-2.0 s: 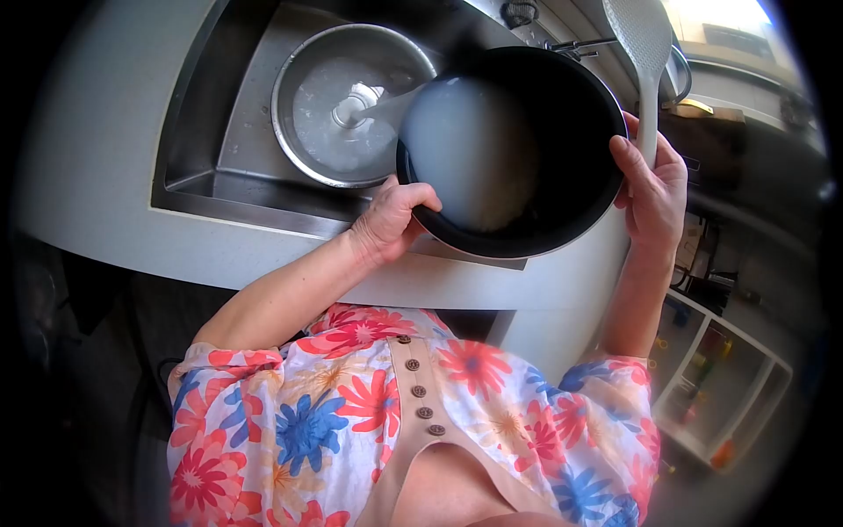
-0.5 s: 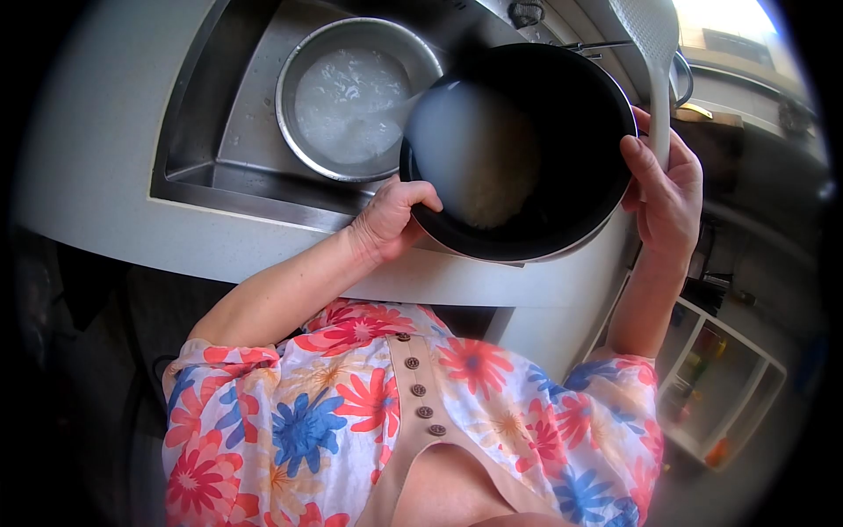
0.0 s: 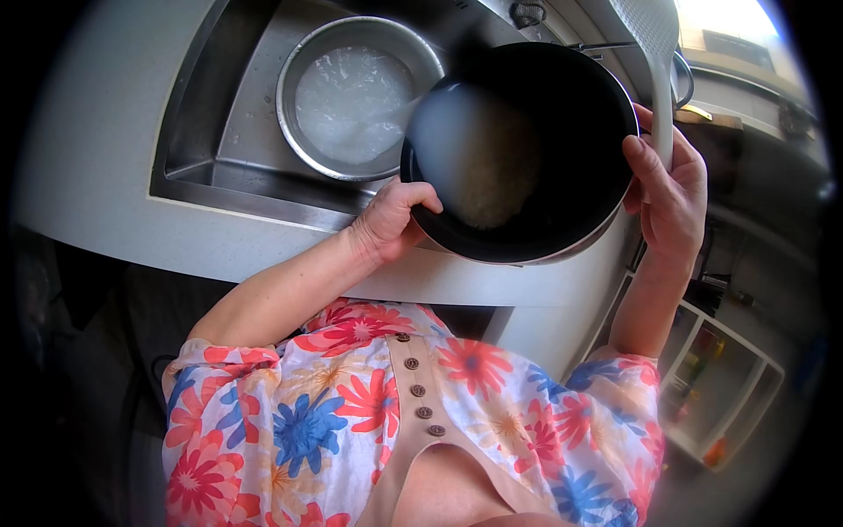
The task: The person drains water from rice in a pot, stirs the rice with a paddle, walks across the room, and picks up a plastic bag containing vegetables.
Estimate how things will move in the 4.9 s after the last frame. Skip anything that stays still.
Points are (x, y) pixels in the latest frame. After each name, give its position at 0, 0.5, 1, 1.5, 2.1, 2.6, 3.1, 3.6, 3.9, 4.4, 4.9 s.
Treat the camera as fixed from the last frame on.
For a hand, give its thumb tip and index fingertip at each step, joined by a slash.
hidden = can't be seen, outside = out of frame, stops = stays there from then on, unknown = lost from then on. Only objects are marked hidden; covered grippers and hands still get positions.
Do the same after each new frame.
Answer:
black rice cooker pot: (519, 153) (519, 152) (518, 160) (516, 159) (515, 151) (515, 152) (514, 158) (510, 151) (593, 130) (691, 187) (695, 181)
white rice paddle: (657, 55) (656, 51) (652, 59) (647, 54) (643, 43) (640, 48) (638, 52) (634, 45) (705, 94) (727, 207) (712, 203)
left hand: (438, 203)/(452, 177) (437, 203)/(455, 182) (437, 208)/(455, 185) (436, 208)/(455, 185) (435, 205)/(455, 184) (435, 207)/(455, 188) (437, 210)/(457, 195) (433, 204)/(450, 190) (492, 171)/(503, 154) (695, 201)/(696, 166) (696, 178)/(694, 160)
right hand: (631, 135)/(626, 111) (630, 132)/(624, 106) (628, 140)/(621, 112) (626, 140)/(618, 110) (621, 128)/(614, 93) unknown

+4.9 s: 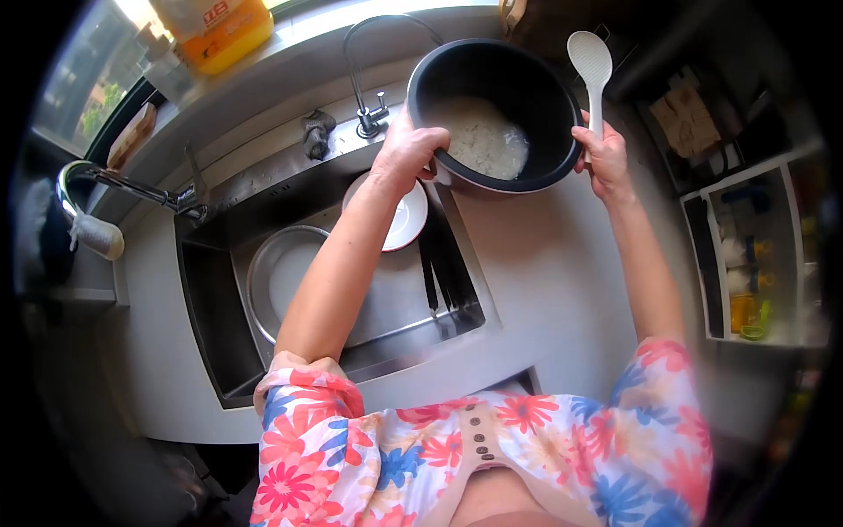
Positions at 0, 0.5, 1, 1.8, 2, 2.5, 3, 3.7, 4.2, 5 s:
black rice cooker pot: (494, 116) (512, 103) (524, 97) (534, 101) (534, 103) (523, 111) stops
white rice paddle: (593, 75) (593, 69) (544, 70) (537, 86) (524, 115) (502, 96) (529, 83) (517, 93) (511, 114) (523, 102)
left hand: (444, 142)/(437, 110) (414, 77)/(393, 63) (438, 57)/(428, 52) (470, 66)/(456, 49) (469, 71)/(455, 54) (457, 81)/(446, 62) (459, 78)/(448, 60) (465, 79)/(457, 64) stops
right hand: (574, 127)/(574, 114) (594, 111)/(593, 109) (588, 87)/(574, 82) (572, 99)/(560, 93) (565, 117)/(554, 117) (545, 117)/(537, 115) (566, 100)/(558, 100) (550, 109)/(544, 107) (547, 122)/(538, 120) (560, 113)/(550, 109)

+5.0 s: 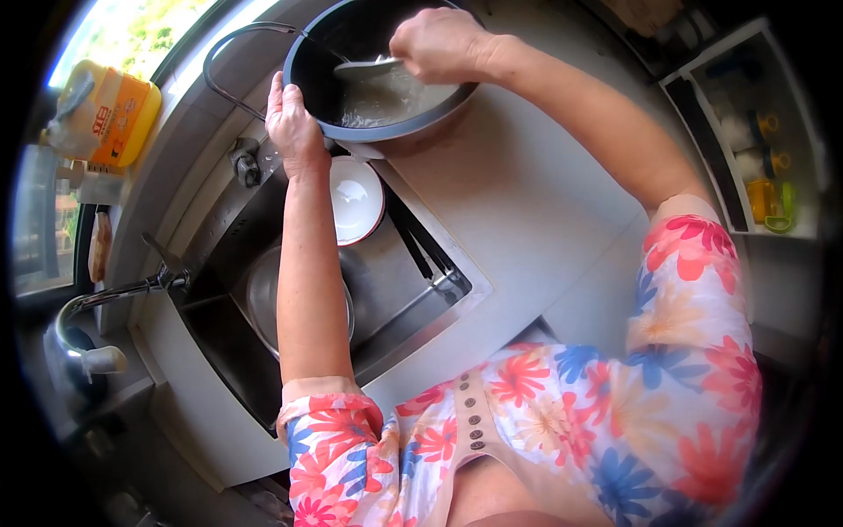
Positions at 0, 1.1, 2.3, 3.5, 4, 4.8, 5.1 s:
black rice cooker pot: (385, 72) (365, 84) (354, 97) stops
white rice paddle: (366, 69) (339, 85) (369, 122) (373, 103) (348, 68) (384, 99) (355, 136)
left hand: (288, 84)/(283, 69) (271, 105)/(267, 90) (262, 118)/(259, 102) stops
right hand: (415, 58)/(406, 58) (380, 74)/(375, 75) (394, 97)/(395, 94) (396, 83)/(396, 81) (382, 46)/(383, 45) (410, 73)/(410, 77) (386, 112)/(390, 110)

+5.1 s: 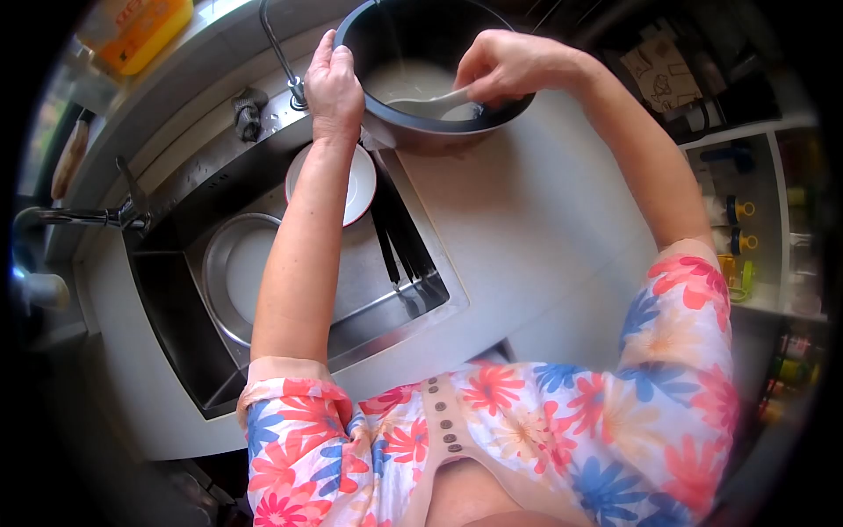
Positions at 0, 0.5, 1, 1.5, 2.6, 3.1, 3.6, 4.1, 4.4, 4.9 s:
white rice paddle: (429, 105) (422, 76) (434, 83) (450, 102) (438, 59) (430, 105) (445, 46) (432, 106) (437, 65) (426, 90)
right hand: (473, 95)/(472, 95) (465, 74)/(452, 68) (484, 72)/(471, 66) (486, 88)/(487, 87) (486, 56)/(481, 53) (473, 91)/(462, 91) (492, 43)/(487, 40) (472, 96)/(470, 93) (480, 63)/(475, 64) (479, 74)/(470, 77)

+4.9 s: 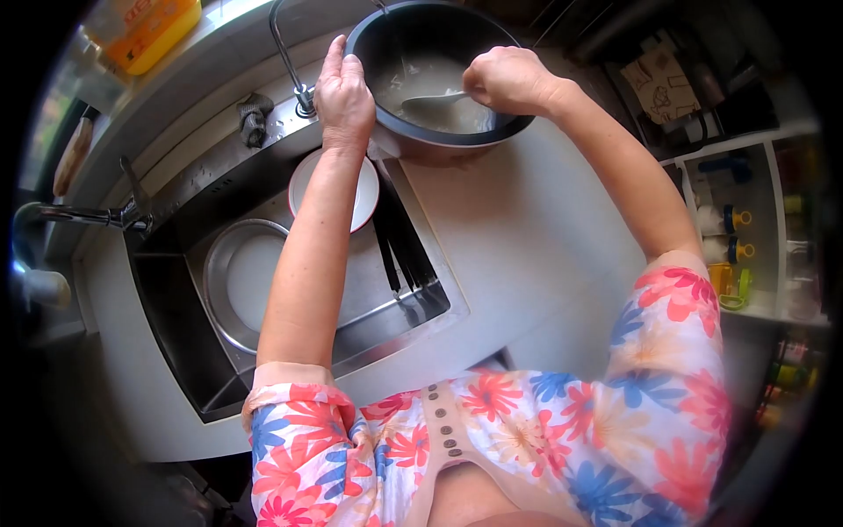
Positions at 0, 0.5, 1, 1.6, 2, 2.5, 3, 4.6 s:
black rice cooker pot: (441, 79) (445, 78) (446, 79) (448, 81) (455, 154) stops
white rice paddle: (432, 104) (456, 79) (441, 108) (434, 117) (435, 99) (421, 104) (431, 103) (479, 130)
left hand: (347, 55)/(342, 39) (350, 54)/(346, 38) (350, 56)/(348, 40) (354, 57)/(350, 41) (334, 67)/(329, 47) (408, 204)/(403, 165) (440, 232)/(446, 187) (499, 287)/(511, 268)
right hand: (484, 90)/(475, 92) (504, 78)/(490, 76) (487, 90)/(479, 88) (478, 109)/(475, 108) (481, 94)/(476, 94) (457, 106)/(454, 102) (471, 104)/(466, 102) (473, 121)/(477, 115)

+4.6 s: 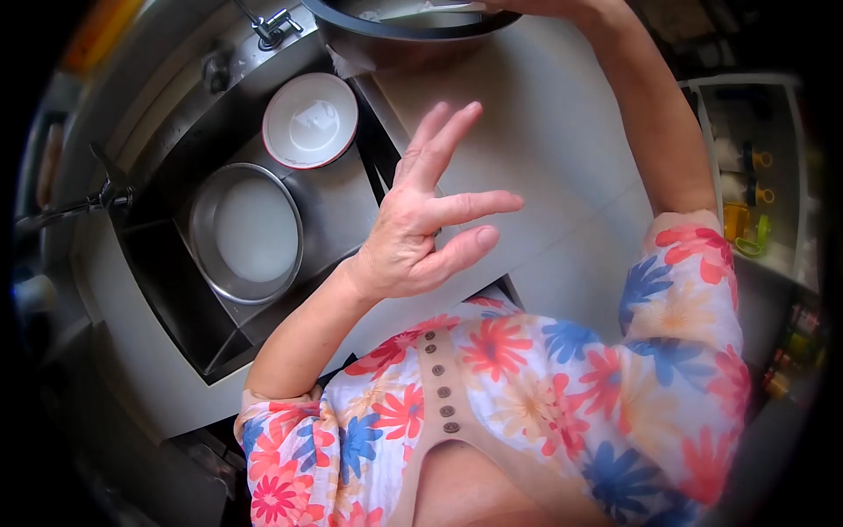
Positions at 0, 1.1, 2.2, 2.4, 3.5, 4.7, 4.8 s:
left hand: (491, 237)/(510, 207) (479, 268)/(493, 260) (450, 229)/(489, 209) (475, 237)/(513, 213) (462, 222)/(487, 190) (447, 199)/(462, 161) (438, 190)/(457, 153)
right hand: outside (473, 219)/(464, 200) (494, 165)/(474, 129) (486, 188)/(452, 164) (489, 172)/(470, 163) (479, 190)/(468, 155) (480, 190)/(468, 157)

